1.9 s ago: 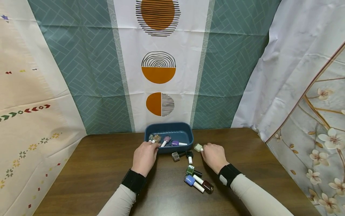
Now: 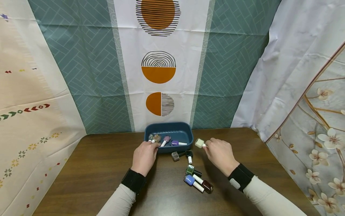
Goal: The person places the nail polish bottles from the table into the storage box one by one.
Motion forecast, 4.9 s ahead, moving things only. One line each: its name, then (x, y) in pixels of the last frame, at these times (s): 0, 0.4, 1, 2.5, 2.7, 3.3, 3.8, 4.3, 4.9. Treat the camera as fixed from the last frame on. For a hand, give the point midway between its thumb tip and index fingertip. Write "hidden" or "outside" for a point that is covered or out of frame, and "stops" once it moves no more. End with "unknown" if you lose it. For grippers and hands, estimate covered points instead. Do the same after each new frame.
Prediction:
pale green nail polish bottle: (201, 143) (196, 141) (187, 139) (174, 139) (174, 140) (173, 143) stops
right hand: (205, 148) (201, 146) (192, 143) (176, 140) (176, 141) (175, 144) stops

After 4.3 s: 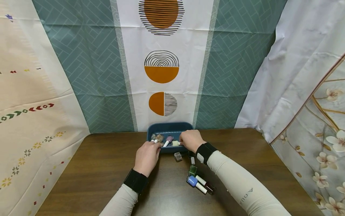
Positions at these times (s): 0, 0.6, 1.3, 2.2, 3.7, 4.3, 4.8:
right hand: (178, 145) (179, 146) (180, 146) (181, 146) (177, 138) (183, 145) (188, 154)

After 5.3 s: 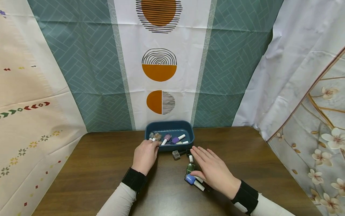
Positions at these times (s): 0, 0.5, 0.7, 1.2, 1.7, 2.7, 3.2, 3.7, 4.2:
dark red nail polish bottle: (203, 183) (203, 183) (203, 183) (203, 183) (203, 183) (209, 182) (209, 182) (209, 182) (210, 179)
right hand: (189, 163) (192, 171) (194, 173) (200, 177) (204, 180) (209, 186) (209, 186) (209, 185) (211, 182)

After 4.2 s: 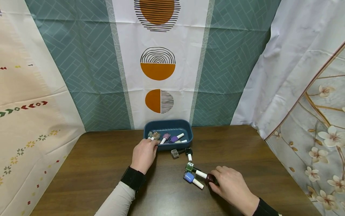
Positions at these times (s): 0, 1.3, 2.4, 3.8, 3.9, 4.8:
dark red nail polish bottle: (208, 177) (196, 153) (184, 136) (178, 132) stops
right hand: (209, 180) (198, 158) (187, 141) (181, 138) stops

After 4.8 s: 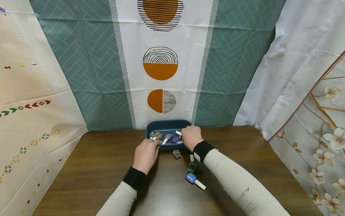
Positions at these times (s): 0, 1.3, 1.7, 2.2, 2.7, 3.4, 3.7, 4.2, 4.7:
right hand: (183, 138) (184, 138) (184, 137) (183, 136) (182, 133) (185, 140) (185, 143) (189, 151) (191, 158)

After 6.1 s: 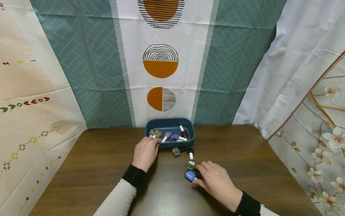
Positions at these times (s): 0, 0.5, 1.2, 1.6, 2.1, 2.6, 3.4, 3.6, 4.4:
blue nail polish bottle: (192, 176) (192, 176) (192, 177) (192, 177) (193, 177) (193, 178) (191, 179) (190, 177) (188, 165)
right hand: (193, 176) (195, 183) (197, 184) (197, 184) (198, 183) (198, 183) (198, 182) (197, 180) (194, 167)

